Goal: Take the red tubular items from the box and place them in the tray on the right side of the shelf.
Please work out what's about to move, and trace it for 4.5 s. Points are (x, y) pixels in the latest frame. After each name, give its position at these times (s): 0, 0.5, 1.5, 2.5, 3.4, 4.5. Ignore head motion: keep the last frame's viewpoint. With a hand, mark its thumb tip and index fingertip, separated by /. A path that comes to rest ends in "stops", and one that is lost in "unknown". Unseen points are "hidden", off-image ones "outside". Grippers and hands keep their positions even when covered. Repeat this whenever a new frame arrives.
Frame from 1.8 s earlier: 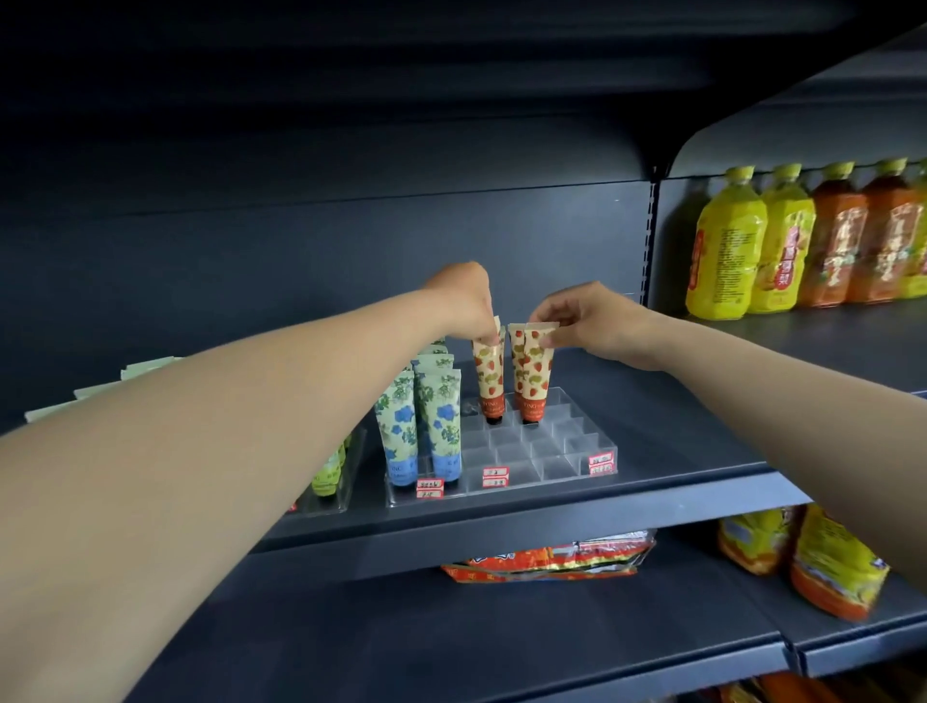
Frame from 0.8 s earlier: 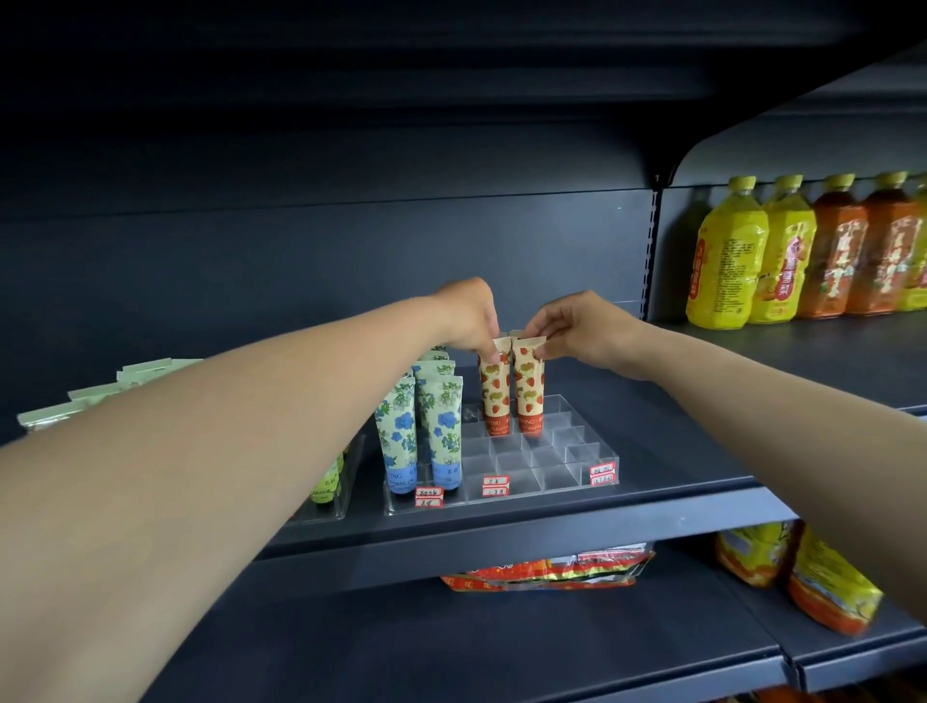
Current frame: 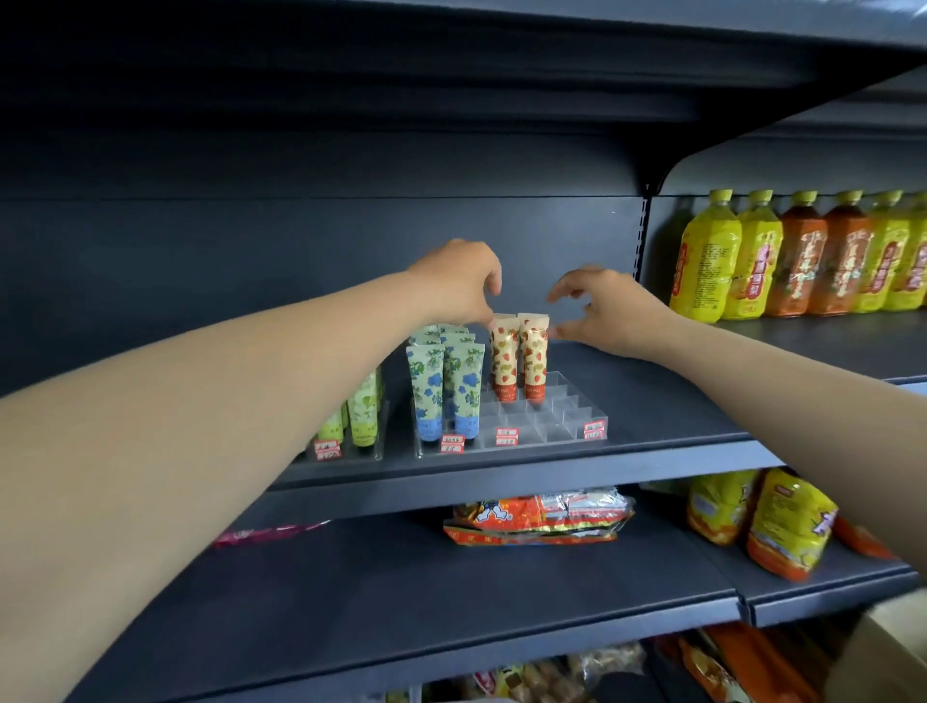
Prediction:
strawberry-print tube with red end: hidden outside outside outside outside (521, 364)
strawberry-print tube with red end: hidden outside outside outside outside (557, 363)
left hand: (499, 321)/(497, 290) (413, 547)/(417, 519) outside outside (424, 690)/(429, 659) (529, 340)/(519, 327)
right hand: (543, 328)/(544, 294) (457, 536)/(465, 521) outside outside (495, 667)/(493, 670) (556, 333)/(552, 326)

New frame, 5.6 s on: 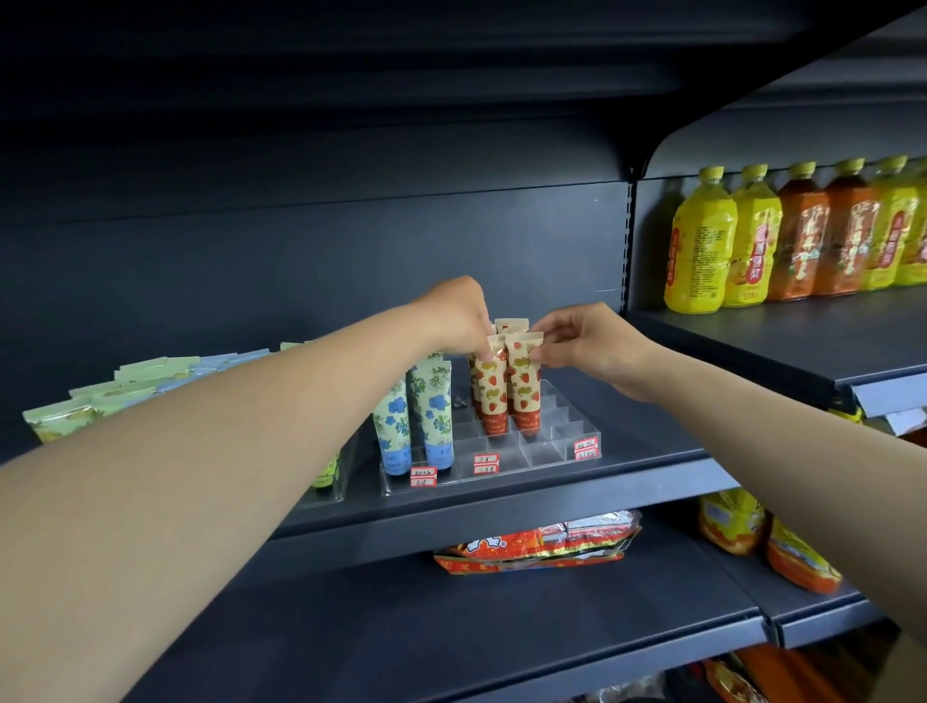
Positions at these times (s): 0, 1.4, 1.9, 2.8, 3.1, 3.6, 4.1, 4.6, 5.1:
strawberry-print tube with red end: (492, 386) (500, 360) stops
strawberry-print tube with red end: outside outside outside outside outside outside (456, 500) (493, 387) (498, 398)
strawberry-print tube with red end: outside outside outside outside outside outside (535, 426) (545, 374) (541, 396)
left hand: (497, 354)/(494, 336) outside outside outside outside outside (454, 464)/(444, 454) (498, 356)/(493, 350) (506, 370)/(492, 362)
right hand: (528, 355)/(523, 345) outside outside outside outside outside (529, 385)/(520, 380) (542, 337)/(538, 327) (536, 365)/(529, 352)

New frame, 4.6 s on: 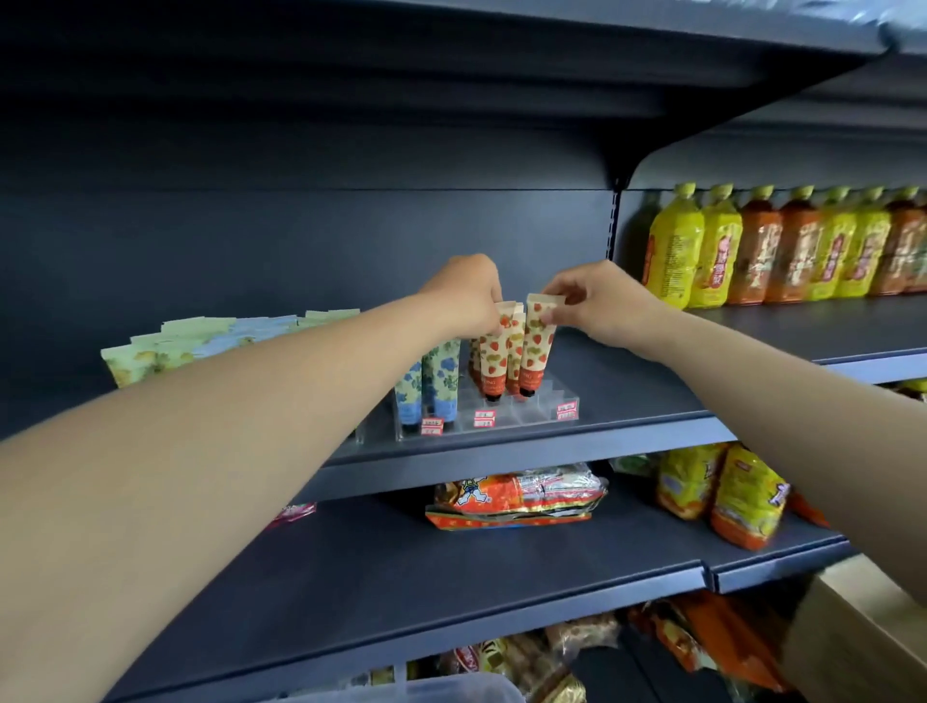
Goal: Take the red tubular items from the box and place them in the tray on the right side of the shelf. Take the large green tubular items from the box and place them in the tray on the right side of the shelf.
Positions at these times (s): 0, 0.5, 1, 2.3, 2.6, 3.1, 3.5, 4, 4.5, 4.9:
strawberry-print tube with red end: (537, 345) (531, 365) stops
left hand: (501, 327)/(497, 323) (505, 341)/(493, 334) (503, 338)/(495, 326) (416, 647)/(417, 618) outside outside outside outside outside (414, 661)/(422, 646)
right hand: (537, 313)/(534, 305) (530, 338)/(524, 328) (537, 336)/(527, 328) (458, 611)/(454, 585) outside outside outside outside outside (501, 619)/(490, 602)

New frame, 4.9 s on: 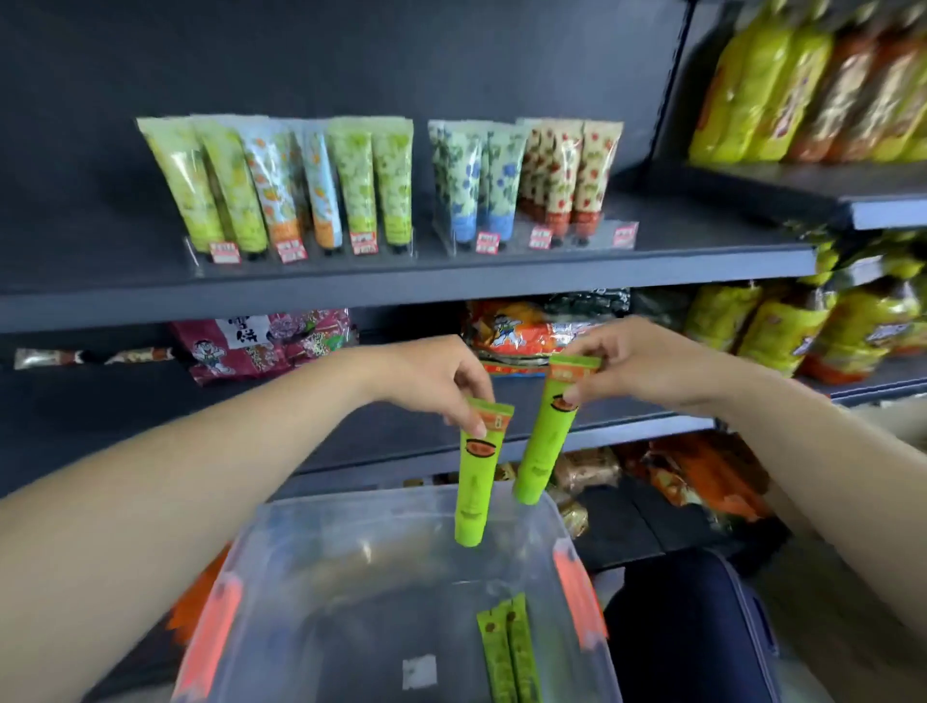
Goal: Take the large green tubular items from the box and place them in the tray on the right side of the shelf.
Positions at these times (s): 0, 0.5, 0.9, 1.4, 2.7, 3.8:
large lime-green tube: (478, 473) (726, 65) outside (669, 46) (632, 74) (605, 146)
large lime-green tube: (549, 429) (816, 44) (754, 36) (670, 73) (619, 72) (619, 72)
left hand: (481, 437)/(488, 425) outside outside (669, 7)/outside (643, 26)/(648, 18) (617, 108)/(618, 105)
right hand: (563, 403)/(552, 390) (778, 50)/(782, 24) (746, 29)/(749, 11) (640, 75)/(644, 57) (605, 111)/(592, 103) (633, 136)/(626, 113)

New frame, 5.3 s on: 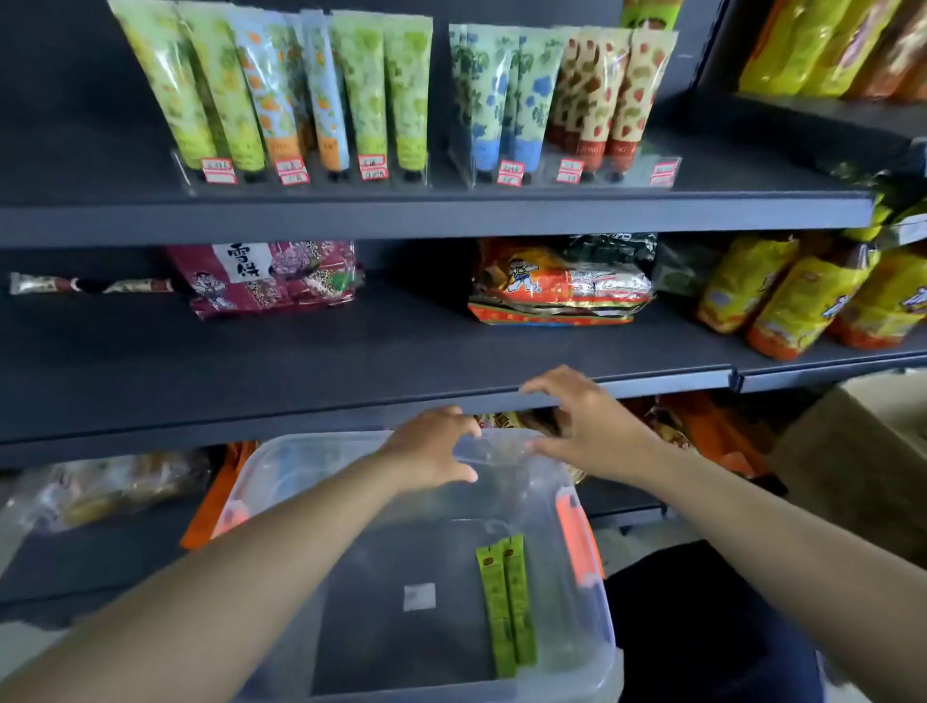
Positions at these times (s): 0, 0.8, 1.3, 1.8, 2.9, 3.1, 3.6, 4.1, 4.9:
large lime-green tube: (497, 610) (497, 610) (467, 593) (418, 576) (424, 542) (448, 480) (550, 150) outside outside
large lime-green tube: (520, 599) (520, 599) (517, 604) (511, 617) (489, 564) (496, 474) (749, 80) (721, 7) (660, 104)
left hand: (479, 472)/(480, 430) (497, 593)/(484, 538) (460, 581)/(439, 551) (396, 561)/(396, 547) (428, 528)/(404, 533) (452, 462)/(433, 462) (579, 106)/(552, 97) outside outside
right hand: (522, 446)/(518, 392) (503, 551)/(492, 506) (495, 564)/(488, 521) (486, 586)/(484, 551) (480, 544)/(497, 538) (507, 454)/(524, 450) outside outside outside/(680, 0)

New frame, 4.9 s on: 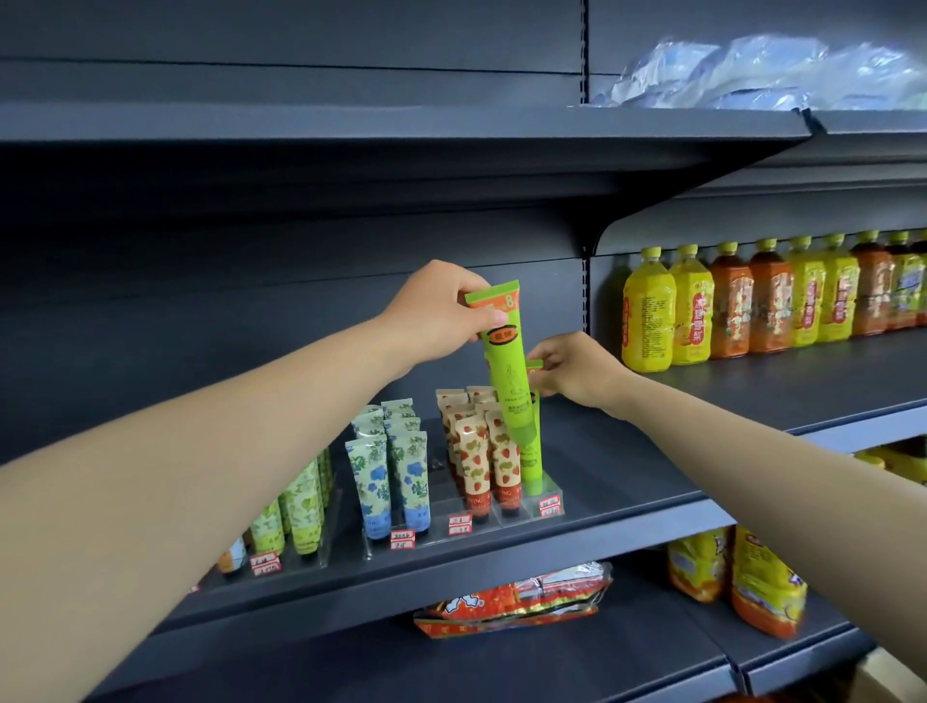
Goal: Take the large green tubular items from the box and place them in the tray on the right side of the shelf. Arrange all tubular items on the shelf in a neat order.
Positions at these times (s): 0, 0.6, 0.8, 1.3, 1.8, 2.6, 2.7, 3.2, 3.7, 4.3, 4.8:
large lime-green tube: (508, 364) (542, 384) (538, 405) (539, 423) (543, 432) (536, 435) stops
large lime-green tube: (532, 442) (514, 400) (514, 400) (514, 400) (514, 400) (514, 400) (514, 400) (514, 400) (510, 389) stops
left hand: (504, 312)/(497, 319) (548, 337)/(533, 344) (548, 354)/(543, 354) (549, 372)/(545, 372) (556, 389)/(547, 389) (492, 343)/(489, 339) (493, 345)/(490, 343) (487, 352)/(489, 355) (503, 358)/(502, 356) (502, 353)/(504, 358) (512, 356)/(514, 359)
right hand: (514, 380)/(520, 377) (558, 374)/(551, 366) (565, 373)/(560, 358) (554, 375)/(553, 361) (562, 373)/(557, 358) (523, 341)/(517, 333) (521, 343)/(513, 336) (519, 352)/(508, 351) (523, 355)/(521, 361) (524, 353)/(521, 356) (532, 353)/(535, 357)

